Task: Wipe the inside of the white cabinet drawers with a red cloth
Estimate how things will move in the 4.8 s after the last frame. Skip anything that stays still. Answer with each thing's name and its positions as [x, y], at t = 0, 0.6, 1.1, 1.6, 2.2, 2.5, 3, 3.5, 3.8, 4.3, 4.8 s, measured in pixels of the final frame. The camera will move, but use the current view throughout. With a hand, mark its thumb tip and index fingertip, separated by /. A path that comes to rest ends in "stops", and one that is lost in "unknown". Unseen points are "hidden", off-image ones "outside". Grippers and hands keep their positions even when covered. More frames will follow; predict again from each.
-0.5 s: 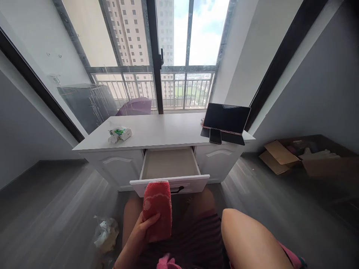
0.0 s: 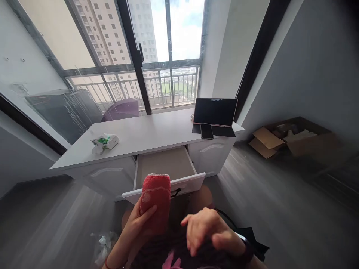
red cloth: [156, 203] [174, 163] [181, 167] [182, 173] [179, 155] [177, 163] [172, 175] [165, 178] [161, 172] [158, 156] [156, 164]
left hand: [155, 203]/[154, 193] [176, 159]/[173, 153] [182, 171]/[182, 164] [176, 183]/[184, 182] [177, 161]/[181, 159] [175, 156]/[177, 153] [160, 182]/[175, 178] [162, 188]/[169, 186] [160, 182]/[165, 179] [157, 160]/[160, 155] unknown
right hand: [195, 225]/[184, 226] [171, 221]/[165, 205] [173, 207]/[168, 195] [172, 204]/[167, 194] [171, 205]/[166, 197] stops

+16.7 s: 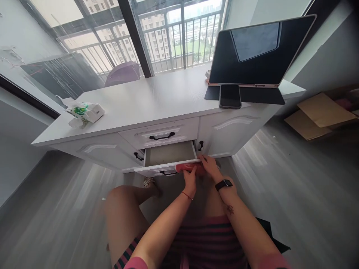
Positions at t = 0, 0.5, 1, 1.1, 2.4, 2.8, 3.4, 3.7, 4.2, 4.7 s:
red cloth: [189, 168] [189, 173] [153, 174] [145, 174] [142, 179] [152, 174] [156, 170] [157, 174] [168, 253] outside
white drawer with black handle: [169, 170] [170, 170] [170, 169] [170, 170] [169, 170] [166, 157] [166, 151] stops
right hand: [200, 155]/[197, 159] [200, 155]/[198, 160] [199, 154]/[197, 160] [199, 154]/[197, 160] [178, 169]/[178, 171] [174, 155]/[173, 157] [170, 152]/[171, 148] [177, 157]/[177, 156] [177, 268]/[175, 236] outside

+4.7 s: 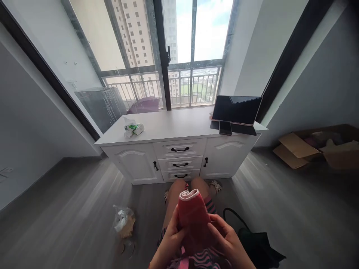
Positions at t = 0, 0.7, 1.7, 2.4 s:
red cloth: [194, 217] [183, 194] [185, 188] [157, 192]
left hand: [188, 227]/[183, 203] [177, 190]/[181, 186] [186, 184]/[183, 180] [161, 196]/[155, 190]
right hand: [207, 224]/[202, 217] [187, 190]/[182, 187] [191, 186]/[186, 186] [180, 148]/[180, 148]

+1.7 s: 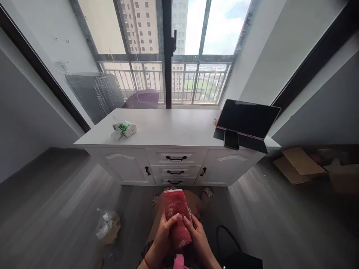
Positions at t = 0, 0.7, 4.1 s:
red cloth: [178, 217] [143, 217] [191, 153]
white drawer with black handle: [176, 157] [174, 157] [180, 197]
left hand: [178, 214]/[176, 203] [146, 225]/[141, 212] [194, 158]/[196, 156]
right hand: [185, 217]/[179, 212] [176, 159]/[177, 157] [176, 208]/[173, 199]

